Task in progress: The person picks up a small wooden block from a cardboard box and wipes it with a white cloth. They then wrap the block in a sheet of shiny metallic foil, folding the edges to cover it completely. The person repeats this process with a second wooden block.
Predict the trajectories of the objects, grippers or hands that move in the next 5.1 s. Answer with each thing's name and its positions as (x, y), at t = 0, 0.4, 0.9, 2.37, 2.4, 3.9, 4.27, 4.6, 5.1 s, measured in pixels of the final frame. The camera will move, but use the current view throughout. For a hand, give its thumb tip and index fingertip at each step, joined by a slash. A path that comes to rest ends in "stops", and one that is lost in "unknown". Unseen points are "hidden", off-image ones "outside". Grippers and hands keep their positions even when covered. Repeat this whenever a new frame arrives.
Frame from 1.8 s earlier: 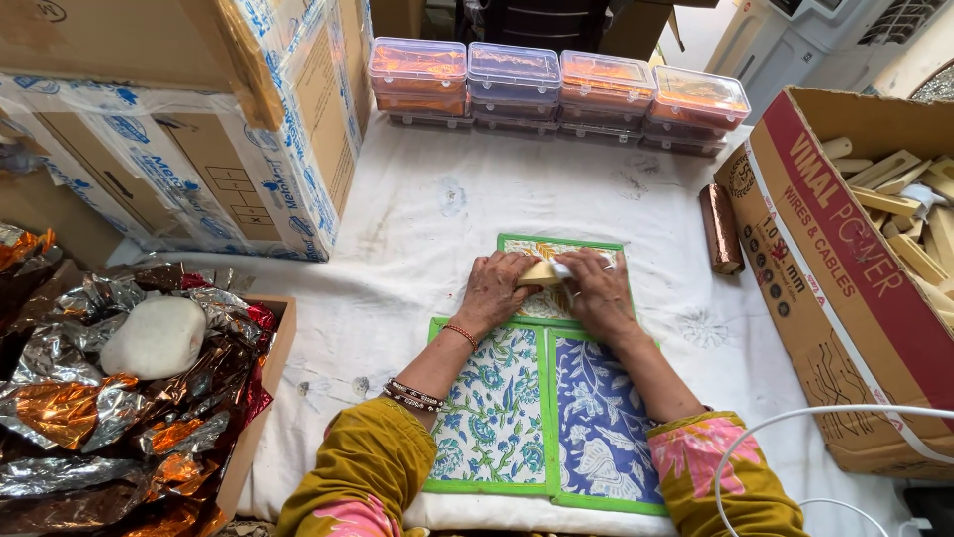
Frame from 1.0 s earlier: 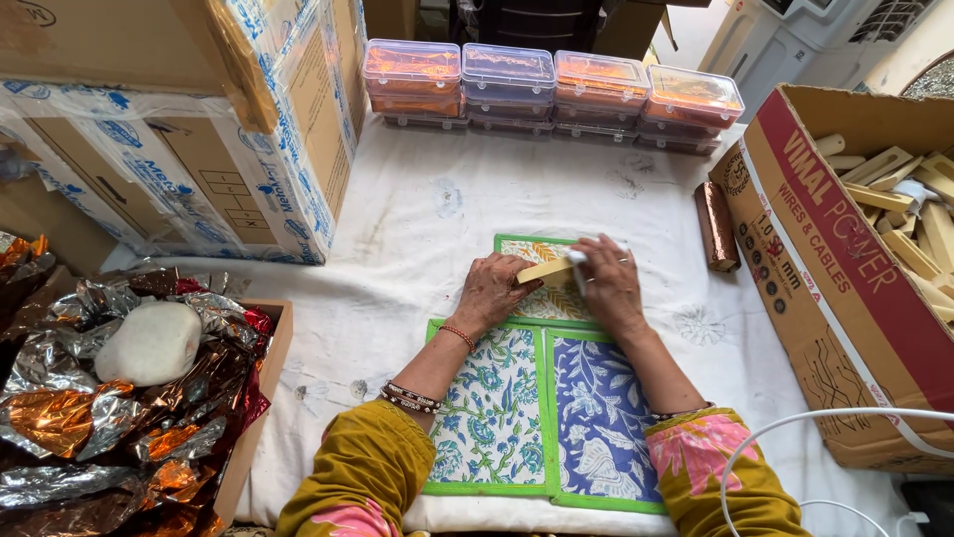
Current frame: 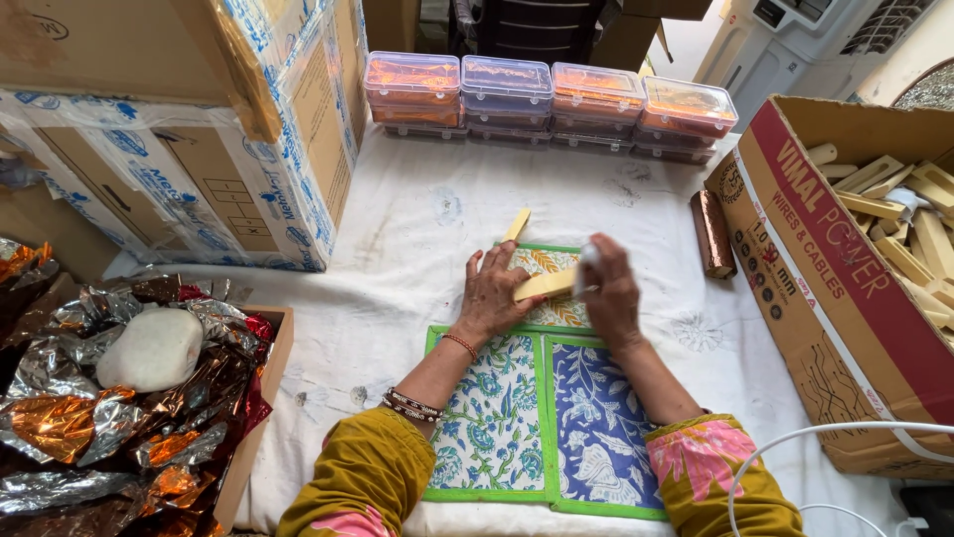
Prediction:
white cloth: (584, 268) (573, 274) (538, 276) (585, 265) (571, 268) (585, 259) (566, 265) (608, 257) (613, 251)
small pale wooden block: (549, 283) (548, 286) (568, 279) (555, 283) (550, 283) (553, 286) (545, 282) (557, 275) (561, 283)
small pale wooden block: (514, 228) (513, 228) (514, 228) (515, 229) (515, 229) (527, 242) (523, 244) (538, 252) (555, 270)
left hand: (540, 300)/(525, 280) (539, 304)/(528, 282) (540, 297)/(527, 282) (532, 282)/(524, 284) (532, 282)/(524, 283) (538, 303)/(526, 280) (537, 302)/(526, 277) (537, 292)/(524, 257) (541, 300)/(534, 249)
right hand: (580, 268)/(589, 240) (573, 279)/(574, 265) (540, 294)/(539, 262) (578, 267)/(584, 247) (566, 273)/(571, 252) (580, 267)/(586, 243) (570, 281)/(571, 266) (611, 262)/(615, 252) (616, 257)/(621, 242)

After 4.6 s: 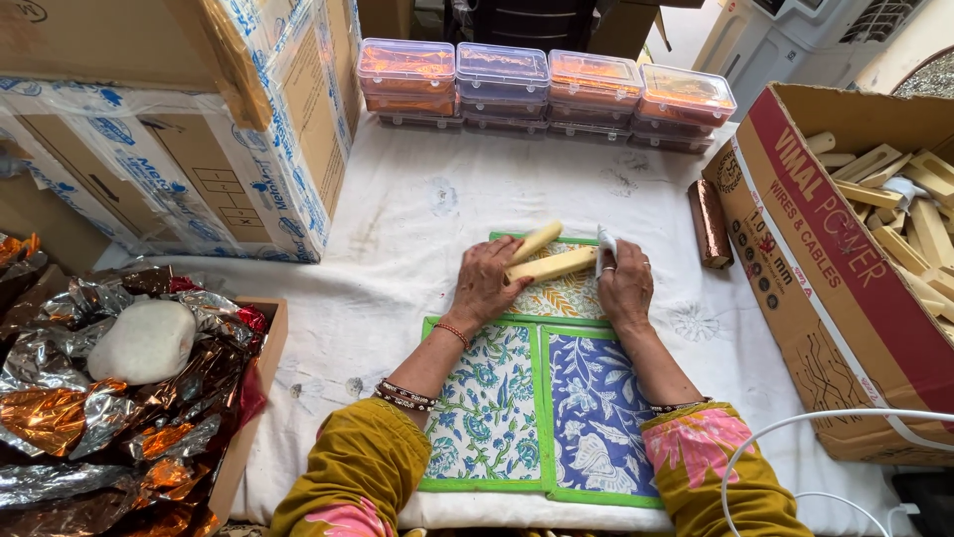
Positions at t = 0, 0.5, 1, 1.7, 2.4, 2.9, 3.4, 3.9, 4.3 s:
white cloth: (604, 248) (609, 241) (557, 263) (541, 261) (604, 244) (580, 255) (544, 259) (597, 251) (542, 256)
small pale wooden block: (553, 265) (558, 274) (542, 287) (591, 286) (556, 273) (547, 271) (547, 306) (559, 290) (539, 285)
small pale wooden block: (534, 243) (551, 261) (538, 270) (589, 264) (558, 256) (550, 252) (577, 261) (560, 265) (580, 252)
left hand: (533, 283)/(520, 248) (537, 291)/(530, 240) (544, 308)/(533, 234) (540, 300)/(538, 240) (535, 289)/(528, 258) (533, 291)/(527, 259) (529, 275)/(527, 266) (547, 314)/(538, 283) (538, 302)/(531, 268)
right hand: (608, 253)/(611, 243) (612, 248)/(617, 233) (561, 272)/(561, 256) (537, 286)/(535, 254) (600, 250)/(607, 234) (578, 266)/(588, 258) (549, 280)/(549, 260) (607, 258)/(606, 243) (546, 281)/(542, 260)

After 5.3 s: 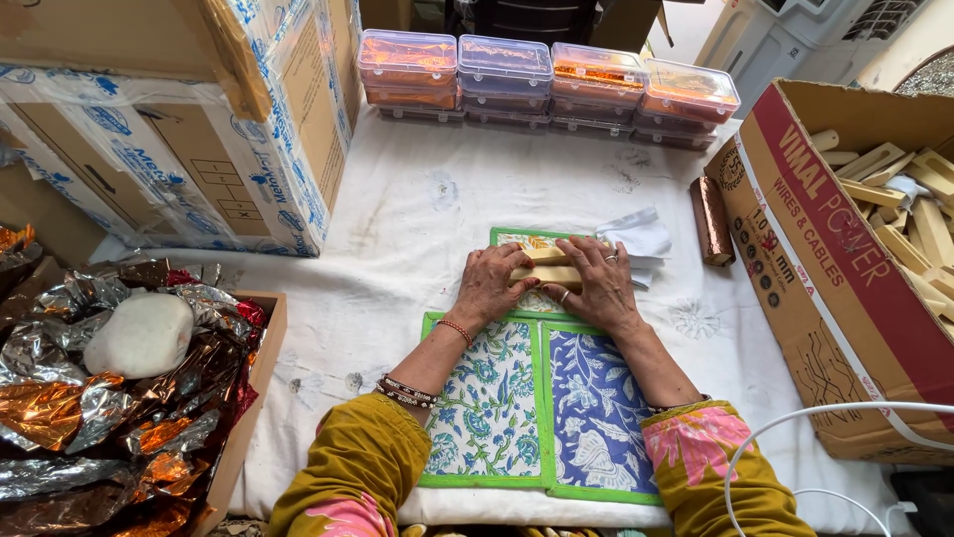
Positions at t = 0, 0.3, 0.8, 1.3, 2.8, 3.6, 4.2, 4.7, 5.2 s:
white cloth: (638, 239) (638, 239) (638, 239) (638, 239) (638, 239) (638, 239) (591, 248) (586, 245) (555, 258)
small pale wooden block: (549, 255) (544, 260) (579, 231) (540, 265) (534, 267) (541, 265) (561, 271) (563, 271) (537, 281)
left hand: (537, 286)/(528, 269) (533, 284)/(527, 261) (530, 289)/(518, 262) (537, 286)/(513, 224) (539, 283)/(533, 250) (535, 279)/(538, 251) (540, 291)/(524, 259) (537, 271)/(527, 230) (529, 269)/(529, 261)
right hand: (548, 288)/(562, 241) (555, 280)/(566, 247) (602, 243)/(601, 232) (568, 265)/(562, 260) (535, 301)/(541, 262) (544, 287)/(552, 256) (615, 242)/(623, 240) (607, 243)/(612, 225) (551, 277)/(558, 245)

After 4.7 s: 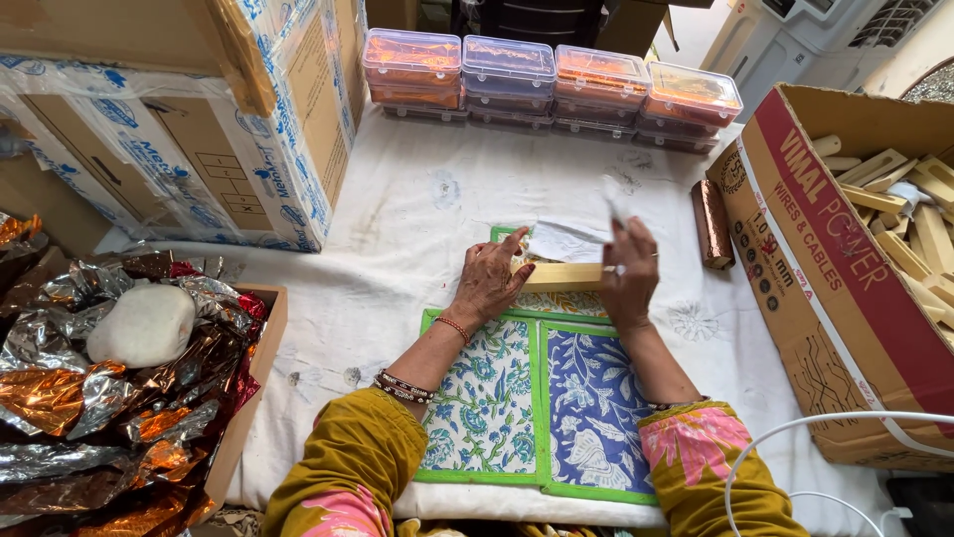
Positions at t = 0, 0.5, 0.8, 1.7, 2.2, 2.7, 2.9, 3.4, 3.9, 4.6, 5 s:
white cloth: (578, 239) (541, 245) (531, 258) (539, 262) (596, 236) (542, 218) (521, 229) (599, 223) (585, 234) (604, 240) (633, 234)
small pale wooden block: (562, 280) (541, 290) hidden hidden (550, 279) (543, 272) (589, 271) (562, 270) (559, 271) (560, 267) (551, 262)
small pale wooden block: (562, 270) (536, 279) hidden hidden (550, 271) (542, 266) (590, 264) (562, 264) (559, 264) (560, 260) (550, 255)
left hand: (536, 270)/(527, 229) (529, 267)/(528, 259) (536, 275)/(532, 261) (535, 276)/(540, 236) (539, 300)/(534, 246) (537, 293)/(527, 258) (533, 289)/(525, 253) (541, 288)/(526, 257) (543, 289)/(525, 259) (541, 289)/(524, 259) (537, 282)/(523, 253)
right hand: (606, 243)/(612, 225) (549, 275)/(557, 244) (551, 282)/(555, 251) (536, 290)/(545, 246) (600, 254)/(605, 233) (558, 259)/(563, 233) (538, 281)/(538, 247) (612, 264)/(619, 240) (601, 266)/(602, 246) (614, 263)/(613, 243) (569, 263)/(582, 229)

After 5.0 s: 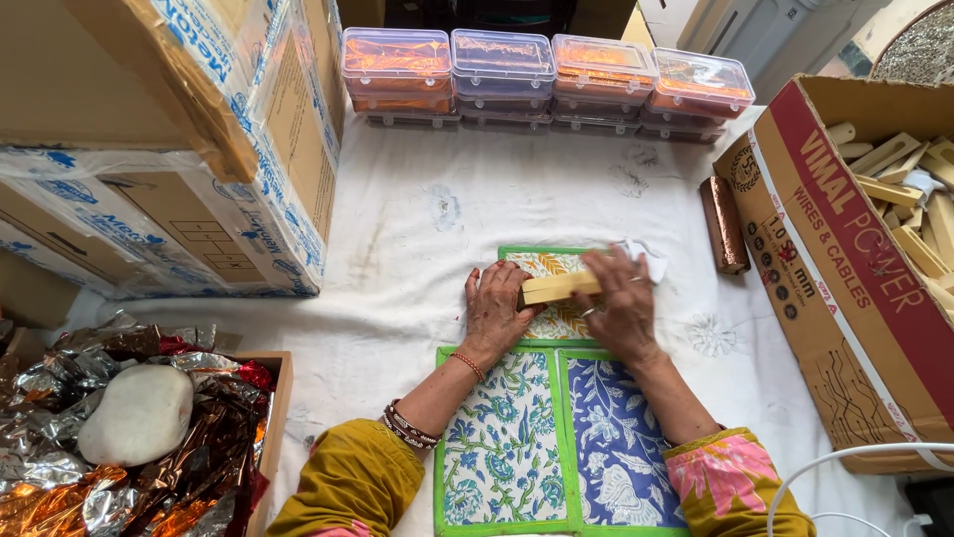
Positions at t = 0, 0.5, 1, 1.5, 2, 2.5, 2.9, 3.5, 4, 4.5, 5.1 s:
small pale wooden block: (560, 289) (600, 265) (598, 259) (558, 296) (570, 300) (557, 297) (558, 294) (557, 294) (556, 295) (559, 294) (539, 288)
small pale wooden block: (559, 280) (623, 252) (622, 246) (558, 287) (570, 291) (557, 288) (558, 285) (557, 285) (555, 286) (560, 286) (538, 278)
left hand: (547, 309)/(529, 278) (548, 288)/(523, 243) (544, 282)/(524, 244) (549, 290)/(536, 260) (544, 309)/(538, 273) (544, 311)/(546, 263) (542, 309)/(545, 270) (539, 308)/(548, 271) (541, 310)/(546, 277) (545, 309)/(548, 295) (478, 353)/(473, 307)
right hand: (579, 288)/(592, 253) (592, 281)/(616, 262) (591, 280)/(616, 259) (568, 309)/(571, 277) (622, 274)/(610, 257) (565, 310)/(567, 279) (574, 294)/(575, 267) (564, 314)/(565, 277) (560, 311)/(562, 275) (553, 309)/(557, 274) (554, 306)/(558, 270)

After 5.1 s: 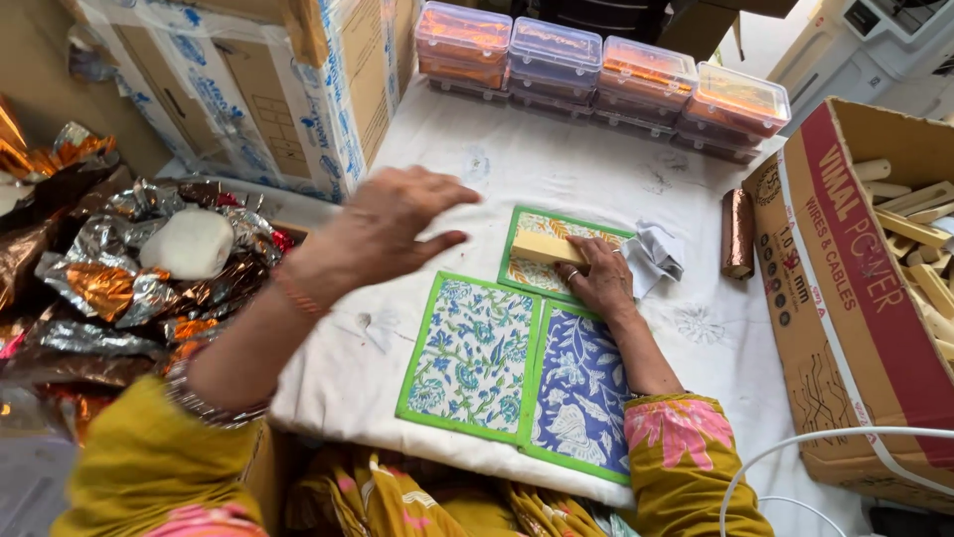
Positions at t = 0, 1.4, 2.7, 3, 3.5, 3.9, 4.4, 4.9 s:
small pale wooden block: (549, 251) (550, 252) (551, 251) (557, 252) (573, 244) (577, 242) (579, 244) (584, 246)
small pale wooden block: (550, 242) (551, 243) (552, 242) (559, 243) (576, 237) (580, 235) stops
copper and silver foil sheet: hidden (163, 339) (330, 259) (526, 245) (533, 214) (508, 231) (511, 236) (519, 212)
left hand: (465, 243)/(471, 206) (132, 351)/(144, 331) (350, 257)/(327, 248) (521, 226)/(514, 222) (522, 158)/(518, 148) (469, 195)/(469, 192) (471, 200)/(459, 198) (496, 204)/(468, 176)
right hand: (559, 269)/(570, 239) (560, 270)/(573, 242) (561, 268)/(574, 239) (561, 268)/(573, 239) (570, 260)/(589, 234) stops

